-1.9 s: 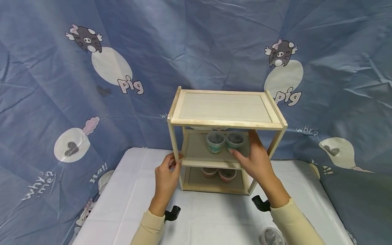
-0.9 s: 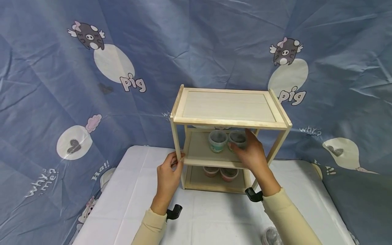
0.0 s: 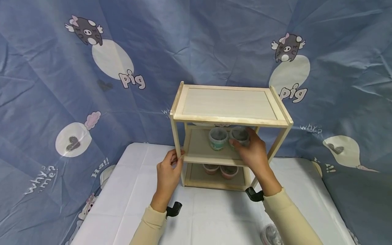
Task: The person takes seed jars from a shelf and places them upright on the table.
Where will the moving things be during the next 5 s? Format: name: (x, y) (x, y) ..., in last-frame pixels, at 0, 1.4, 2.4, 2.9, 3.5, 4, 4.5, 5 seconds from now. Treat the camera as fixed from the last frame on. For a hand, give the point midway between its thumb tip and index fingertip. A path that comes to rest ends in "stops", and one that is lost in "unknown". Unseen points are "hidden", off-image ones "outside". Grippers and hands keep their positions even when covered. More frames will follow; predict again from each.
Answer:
seed jar with green label: (240, 136) (247, 166) (251, 200) (245, 217) (245, 228) (245, 232) (247, 232) (249, 233)
right hand: (235, 133) (241, 163) (244, 196) (240, 212) (238, 225) (240, 228) (242, 229) (244, 230)

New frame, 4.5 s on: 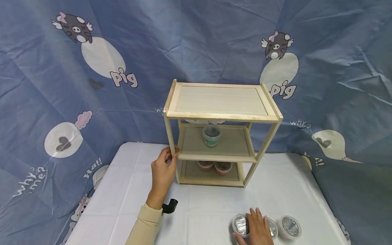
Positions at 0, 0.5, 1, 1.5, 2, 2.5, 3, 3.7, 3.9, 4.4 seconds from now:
right hand: (236, 224) (238, 225) (239, 224) (240, 219) (241, 206) (238, 190) (236, 175) (227, 141) (223, 133) (214, 125)

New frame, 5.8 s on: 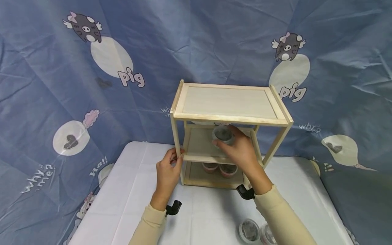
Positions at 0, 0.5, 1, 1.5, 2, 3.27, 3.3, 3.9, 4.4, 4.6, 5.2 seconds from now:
seed jar with green label: (223, 136) (232, 143) (239, 172) (236, 203) (229, 219) (226, 228) (226, 228) (229, 228) stops
right hand: (217, 133) (226, 142) (233, 171) (229, 201) (222, 217) (219, 226) (219, 226) (223, 226) (223, 226) (222, 224) (227, 201)

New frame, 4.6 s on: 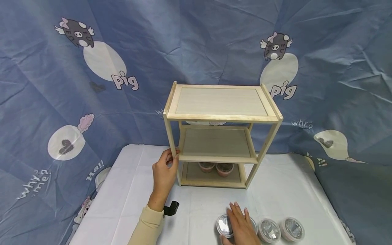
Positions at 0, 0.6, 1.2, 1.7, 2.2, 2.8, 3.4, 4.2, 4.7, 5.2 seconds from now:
seed jar with red label: (224, 169) (224, 169) (224, 169) (224, 169) (224, 169) (224, 169) (224, 168) (224, 169) (224, 175) (222, 180)
right hand: (220, 222) (223, 199) (223, 185) (219, 169) (218, 164) (220, 165) (220, 165) (220, 166) (220, 174) (219, 179)

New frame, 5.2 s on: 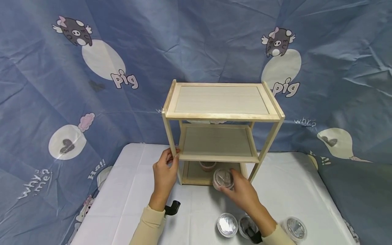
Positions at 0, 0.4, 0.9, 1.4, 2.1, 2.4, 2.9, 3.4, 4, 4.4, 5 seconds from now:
seed jar with red label: (223, 179) (219, 187) (215, 198) (210, 209) (207, 217) (207, 217) (207, 219) (205, 221) stops
right hand: (220, 178) (216, 185) (212, 197) (206, 208) (203, 217) (203, 217) (202, 219) stops

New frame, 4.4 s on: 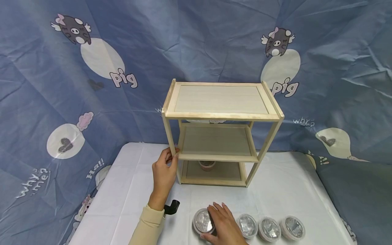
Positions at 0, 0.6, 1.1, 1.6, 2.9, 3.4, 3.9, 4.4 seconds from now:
right hand: (200, 221) (200, 220) (202, 212) (206, 188) (200, 157) (201, 160) stops

